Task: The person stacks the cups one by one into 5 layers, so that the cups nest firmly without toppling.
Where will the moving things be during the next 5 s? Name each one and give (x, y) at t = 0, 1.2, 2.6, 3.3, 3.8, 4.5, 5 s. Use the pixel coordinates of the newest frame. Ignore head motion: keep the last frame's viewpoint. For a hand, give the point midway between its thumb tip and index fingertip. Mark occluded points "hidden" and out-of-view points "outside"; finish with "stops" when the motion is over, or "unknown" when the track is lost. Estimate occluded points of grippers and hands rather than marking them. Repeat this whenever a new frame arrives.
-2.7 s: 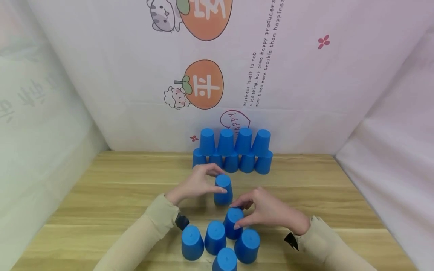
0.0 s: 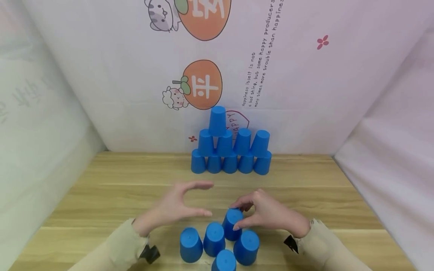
blue plastic cup: (233, 224) (233, 225) (253, 143) (240, 116) (237, 120) stops
left hand: (218, 197) (219, 232) (223, 232) stops
right hand: (235, 218) (236, 219) (259, 138) (246, 104) (242, 109) (248, 105) (262, 126)

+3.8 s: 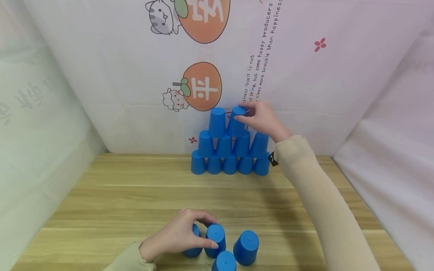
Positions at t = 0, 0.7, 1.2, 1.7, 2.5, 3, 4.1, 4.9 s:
blue plastic cup: (246, 248) (246, 248) (246, 248) (246, 248) (246, 248) (245, 246) (267, 120) (255, 122)
right hand: (241, 111) (247, 106) (260, 127) (258, 194) (250, 239) (250, 242) (270, 120) (260, 121)

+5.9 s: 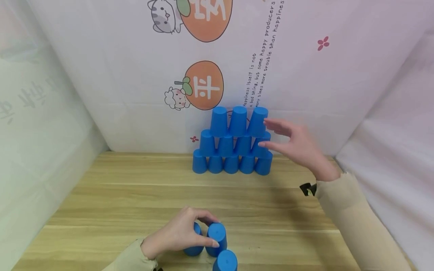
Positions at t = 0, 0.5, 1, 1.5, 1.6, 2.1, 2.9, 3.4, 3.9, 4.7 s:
blue plastic cup: (216, 239) (214, 231) (207, 178) (213, 121) (215, 106) (224, 91) (229, 96) stops
blue plastic cup: (226, 262) (226, 262) (226, 262) (226, 262) (226, 262) (226, 262) (226, 262) (225, 260) (245, 201) (269, 89)
left hand: (224, 232) (221, 223) (210, 173) (214, 110) (216, 96) (229, 75) (237, 83) (234, 84) (219, 158) (195, 238)
right hand: (266, 132) (251, 193) (239, 248) (230, 259) (230, 259) (229, 260) (229, 262) (228, 261) (250, 200) (274, 87)

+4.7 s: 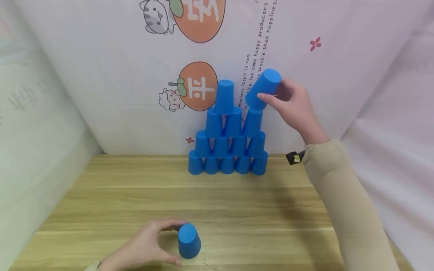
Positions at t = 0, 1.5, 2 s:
blue plastic cup: (263, 90) (246, 97) hidden
blue plastic cup: (189, 241) (188, 194) hidden
left hand: (191, 240) (193, 190) unknown
right hand: (268, 88) (251, 94) unknown

